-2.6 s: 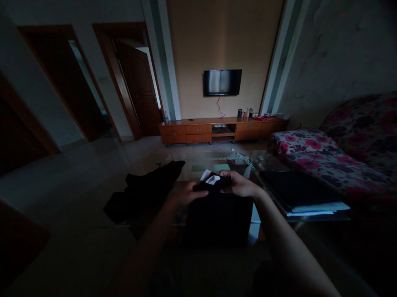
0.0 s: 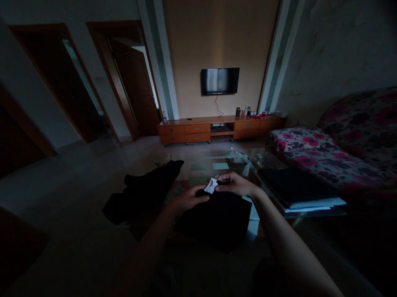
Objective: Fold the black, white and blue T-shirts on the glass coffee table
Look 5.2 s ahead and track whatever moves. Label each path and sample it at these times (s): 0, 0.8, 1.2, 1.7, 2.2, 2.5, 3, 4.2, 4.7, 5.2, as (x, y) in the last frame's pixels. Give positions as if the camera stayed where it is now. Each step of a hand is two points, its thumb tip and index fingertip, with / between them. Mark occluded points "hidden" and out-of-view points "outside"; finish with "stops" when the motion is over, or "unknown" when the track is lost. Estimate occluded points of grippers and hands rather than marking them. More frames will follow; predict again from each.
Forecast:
black T-shirt with white tag: (215, 216) (207, 203) (213, 213) (217, 201) (215, 200) (216, 199) (213, 195) stops
left hand: (210, 199)/(211, 188) (193, 185)/(194, 178) (186, 203)/(194, 189) (195, 190)/(193, 182) (203, 203)/(202, 191) (206, 222)/(206, 197) (207, 213)/(203, 195) (197, 204)/(195, 205) (199, 207)/(194, 204) (198, 212)/(198, 198)
right hand: (216, 190)/(214, 189) (230, 197)/(230, 193) (234, 187)/(234, 186) (232, 183)/(235, 174) (219, 202)/(221, 191) (219, 206)/(222, 192) (215, 208)/(215, 194) (234, 196)/(237, 200) (234, 202)/(238, 201) (237, 208)/(235, 196)

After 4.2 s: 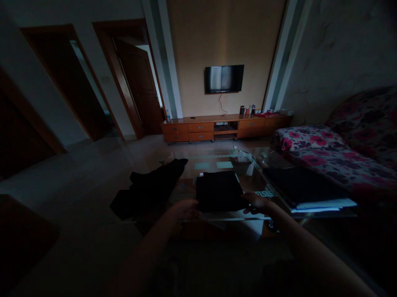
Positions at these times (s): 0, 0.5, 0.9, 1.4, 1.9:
black T-shirt with white tag: (220, 192) (220, 192) (220, 193) (219, 201) (222, 210)
left hand: (201, 202)/(200, 203) (204, 205)/(199, 202) (203, 210)/(203, 196) (198, 227)/(210, 208) (206, 227)/(215, 215)
right hand: (239, 194)/(242, 199) (240, 201)/(243, 200) (242, 207)/(239, 195) (249, 219)/(233, 207) unknown

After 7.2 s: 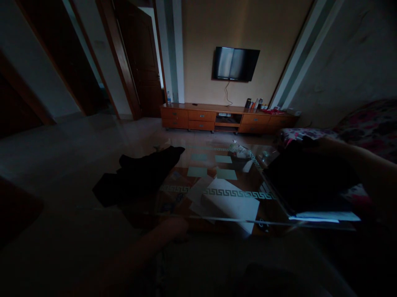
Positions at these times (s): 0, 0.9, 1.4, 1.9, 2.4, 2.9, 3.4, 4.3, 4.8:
black T-shirt with white tag: (310, 173) hidden hidden hidden (329, 199) stops
black T-shirt with PA print: (138, 177) (138, 177) (138, 177) (138, 177) (138, 177) (138, 175) (158, 180) (211, 192) (195, 198)
left hand: (188, 241)/(184, 236) (188, 241)/(184, 236) (189, 241)/(185, 236) (191, 240)/(188, 235) (199, 223)/(200, 224) (156, 190)/(152, 181) unknown

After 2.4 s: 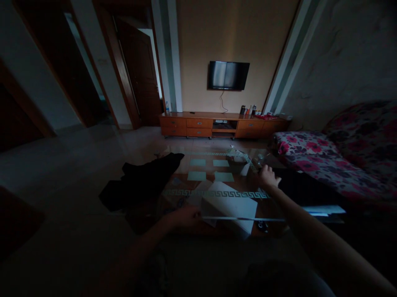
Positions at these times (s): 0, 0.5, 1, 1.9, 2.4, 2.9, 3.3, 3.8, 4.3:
black T-shirt with PA print: (141, 181) (142, 181) (161, 184) (209, 191) (196, 198) (208, 186) (205, 197) stops
left hand: (200, 219)/(201, 221) (159, 193)/(155, 184) unknown
right hand: (258, 173)/(262, 169) (227, 191)/(233, 183) (220, 178)/(219, 177) (235, 166)/(237, 155) (204, 192)/(209, 175) unknown

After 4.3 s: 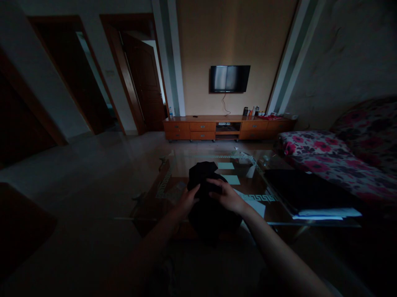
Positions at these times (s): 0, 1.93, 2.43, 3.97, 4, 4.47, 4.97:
black T-shirt with PA print: (211, 203) (221, 203) (230, 206) (217, 201) (217, 201) (214, 204) (212, 204)
left hand: (201, 184)/(199, 182) (186, 185)/(181, 177) (201, 187)/(198, 171) (179, 174)/(180, 171) (179, 174)/(180, 171) (182, 176)/(183, 174) (187, 184)/(185, 178)
right hand: (210, 195)/(205, 181) (229, 217)/(224, 206) (195, 206)/(193, 204) (247, 163)/(246, 170) (246, 164)/(246, 171) (228, 191)/(235, 193) (234, 212)/(233, 204)

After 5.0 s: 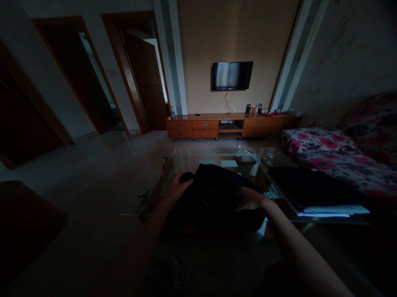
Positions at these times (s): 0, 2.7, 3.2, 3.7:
black T-shirt with PA print: (216, 200) (213, 221) (212, 194) (212, 186)
left hand: (191, 181)/(189, 175) (66, 144)/(85, 144) unknown
right hand: (239, 208)/(237, 201) (373, 120)/(371, 135) unknown

